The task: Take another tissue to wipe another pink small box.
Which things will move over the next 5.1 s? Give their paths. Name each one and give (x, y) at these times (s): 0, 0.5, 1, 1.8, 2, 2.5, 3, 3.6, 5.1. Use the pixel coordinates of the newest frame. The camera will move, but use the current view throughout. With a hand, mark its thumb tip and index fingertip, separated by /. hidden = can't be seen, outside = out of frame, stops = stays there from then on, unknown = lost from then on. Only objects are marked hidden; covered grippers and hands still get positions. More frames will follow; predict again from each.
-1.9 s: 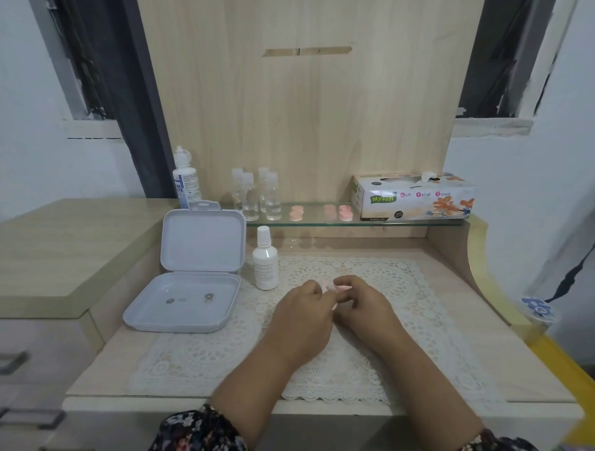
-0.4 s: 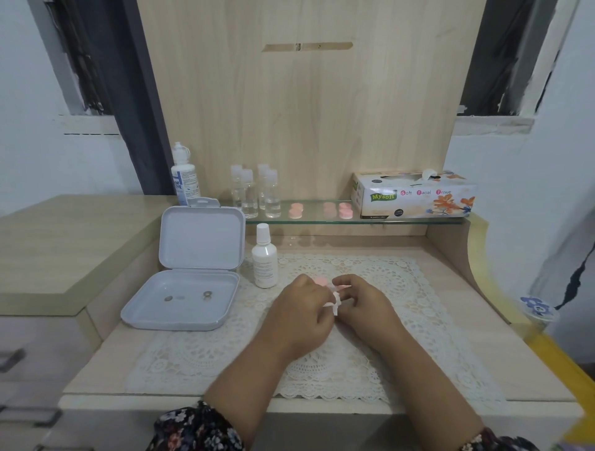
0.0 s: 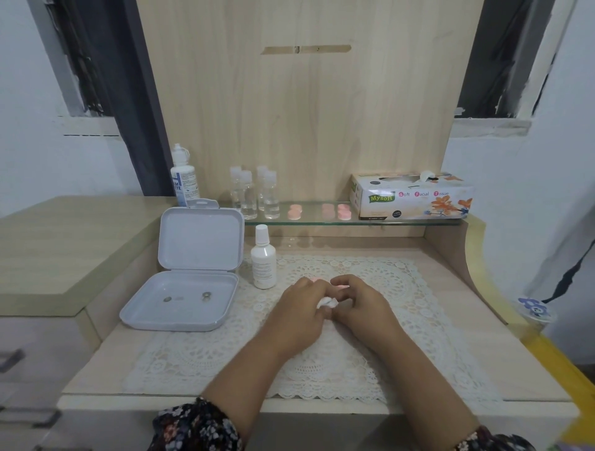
white tissue: (326, 302) (330, 307) (323, 294) (328, 300) (321, 292) (330, 304) (292, 276) (317, 303) (320, 295)
left hand: (328, 303)/(337, 294) (320, 312)/(342, 294) (321, 290)/(325, 281) (324, 294)/(327, 288) (320, 289)/(325, 284) (324, 299)/(330, 288) (297, 274)/(301, 271) (314, 301)/(326, 287) (319, 285)/(327, 280)
right hand: (325, 311)/(328, 284) (328, 310)/(330, 285) (321, 312)/(329, 284) (323, 311)/(330, 285) (322, 312)/(330, 284) (329, 310)/(330, 285) (322, 312)/(327, 285) (322, 303)/(323, 296) (334, 287)/(330, 281)

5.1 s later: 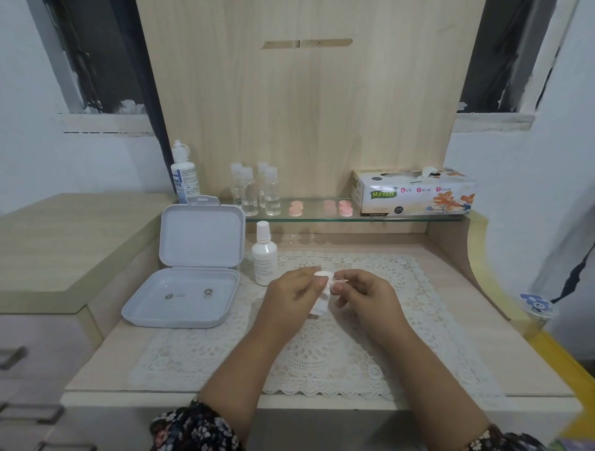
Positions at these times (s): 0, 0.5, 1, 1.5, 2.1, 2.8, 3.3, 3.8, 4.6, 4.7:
white tissue: (322, 292) (313, 300) (304, 281) (323, 287) (331, 290) (341, 279) (327, 283) stops
translucent pink lens case base: (336, 284) (327, 281) (339, 280) (329, 281) (317, 282) hidden hidden (335, 288) hidden hidden
left hand: (321, 282)/(329, 277) (316, 280)/(323, 275) (301, 270)/(296, 272) (318, 288)/(316, 276) (326, 298)/(331, 285) (337, 284)/(335, 285) (323, 285)/(317, 293) (321, 277)/(316, 286) (319, 286)/(319, 293) (319, 283)/(316, 293)
right hand: (335, 284)/(332, 278) (330, 284)/(329, 280) (348, 275)/(346, 274) (331, 286)/(334, 288) (334, 282)/(340, 282) (345, 286)/(350, 286) (336, 290)/(339, 287) (339, 285)/(343, 283) (338, 290)/(343, 291) (338, 287)/(342, 290)

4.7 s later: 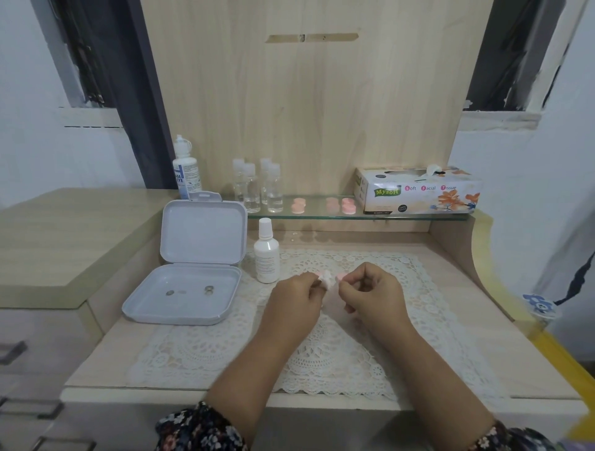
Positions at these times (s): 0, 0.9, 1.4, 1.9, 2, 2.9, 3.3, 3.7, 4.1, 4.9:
white tissue: (327, 281) (327, 280) (325, 278) (343, 275) (340, 278) (334, 279) (337, 278) (344, 279) (343, 271) (339, 273)
translucent pink lens case base: hidden hidden (314, 281) (323, 281) (320, 280) (321, 287) (323, 284) (324, 282) stops
left hand: (321, 281)/(319, 291) (327, 285)/(332, 281) (330, 284)/(335, 279) (332, 291)/(335, 270) (329, 288)/(330, 271) (325, 292)/(333, 281) (331, 289)/(335, 276) (334, 289)/(337, 271) (338, 291)/(337, 277) (335, 295)/(336, 275)
right hand: (340, 286)/(345, 288) (334, 280)/(338, 282) (327, 286)/(334, 288) (336, 281)/(345, 268) (334, 282)/(342, 266) (342, 290)/(340, 290) (337, 291)/(340, 296) (339, 286)/(349, 288) (344, 282)/(346, 282) (331, 284)/(334, 286)

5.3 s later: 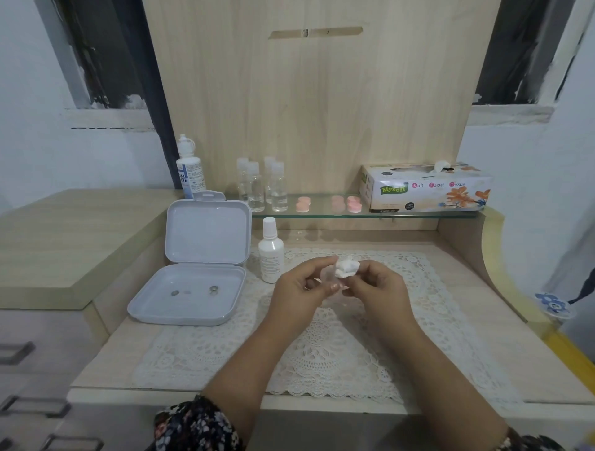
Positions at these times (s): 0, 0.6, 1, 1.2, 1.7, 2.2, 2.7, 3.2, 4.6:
white tissue: (347, 268) (334, 290) (344, 281) (341, 277) (341, 269) (353, 272) (332, 269) (329, 274) (336, 286)
translucent pink lens case base: (330, 275) (323, 285) (331, 283) (330, 287) (331, 280) (334, 272) (322, 273) (320, 285) (345, 273)
left hand: (338, 285)/(339, 257) (332, 289)/(335, 273) (338, 284)/(336, 276) (334, 289)/(340, 281) (338, 286)/(342, 265) (338, 280)/(331, 253) (333, 278)/(323, 276) (324, 270)/(327, 275) (326, 279)/(328, 275)
right hand: (344, 274)/(340, 268) (337, 290)/(330, 284) (347, 282)/(345, 280) (347, 277)/(342, 272) (346, 280)/(339, 275) (353, 270)/(354, 267) (323, 284)/(325, 269) (336, 277)/(335, 264) (333, 282)/(341, 264)

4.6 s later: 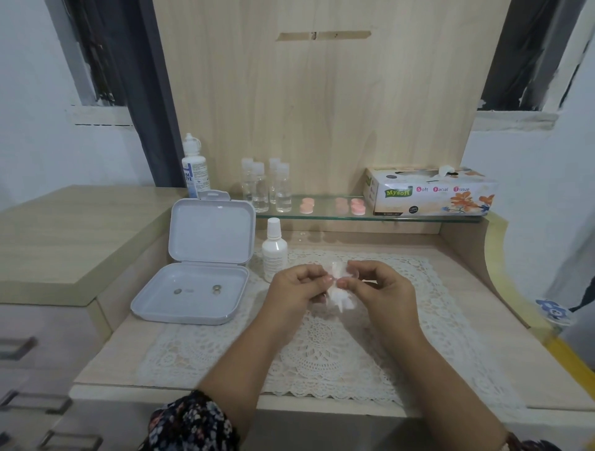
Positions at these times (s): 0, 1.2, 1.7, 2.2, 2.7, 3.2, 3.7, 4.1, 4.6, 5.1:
white tissue: (339, 287) (343, 297) (313, 282) (281, 297) (203, 302) outside outside outside outside outside
translucent pink lens case base: (351, 275) (354, 273) (346, 293) (334, 302) stops
left hand: (330, 281)/(331, 276) (335, 290)/(338, 285) (312, 281)/(311, 268) (289, 262)/(286, 271) (188, 279)/(193, 294) outside/(0, 380) outside outside outside outside
right hand: (336, 284)/(345, 265) (346, 275)/(356, 264) (336, 291)/(340, 279) (353, 272)/(347, 278) (239, 277)/(232, 288) outside outside outside outside outside

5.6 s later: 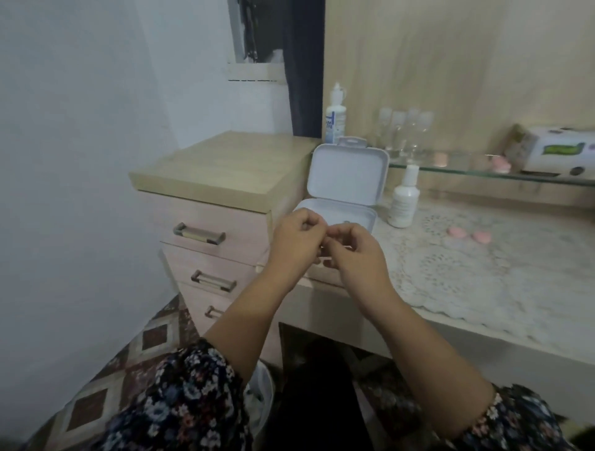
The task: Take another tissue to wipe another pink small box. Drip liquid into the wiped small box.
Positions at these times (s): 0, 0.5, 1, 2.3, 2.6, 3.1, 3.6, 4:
translucent pink lens case base: (482, 241) (482, 241) (482, 241) (482, 241) (482, 241) (488, 219) (496, 215) (495, 216)
small white dropper bottle: (403, 205) (403, 203) (409, 204) (412, 205) (414, 204) (415, 207) stops
white bottle cap: (411, 174) (412, 175) (428, 175) (439, 222) stops
left hand: (319, 229)/(327, 232) (410, 205)/(397, 182) (433, 206)/(418, 188) (435, 214)/(425, 189) (438, 210)/(427, 189) (432, 214)/(431, 190) (415, 217)/(433, 190) (408, 218)/(431, 192)
right hand: (326, 238)/(325, 232) (443, 216)/(439, 208) (411, 176)/(427, 173) (437, 224)/(435, 214) (461, 232)/(468, 223) (469, 226)/(472, 216) (471, 225)/(474, 218) (467, 228)/(474, 218)

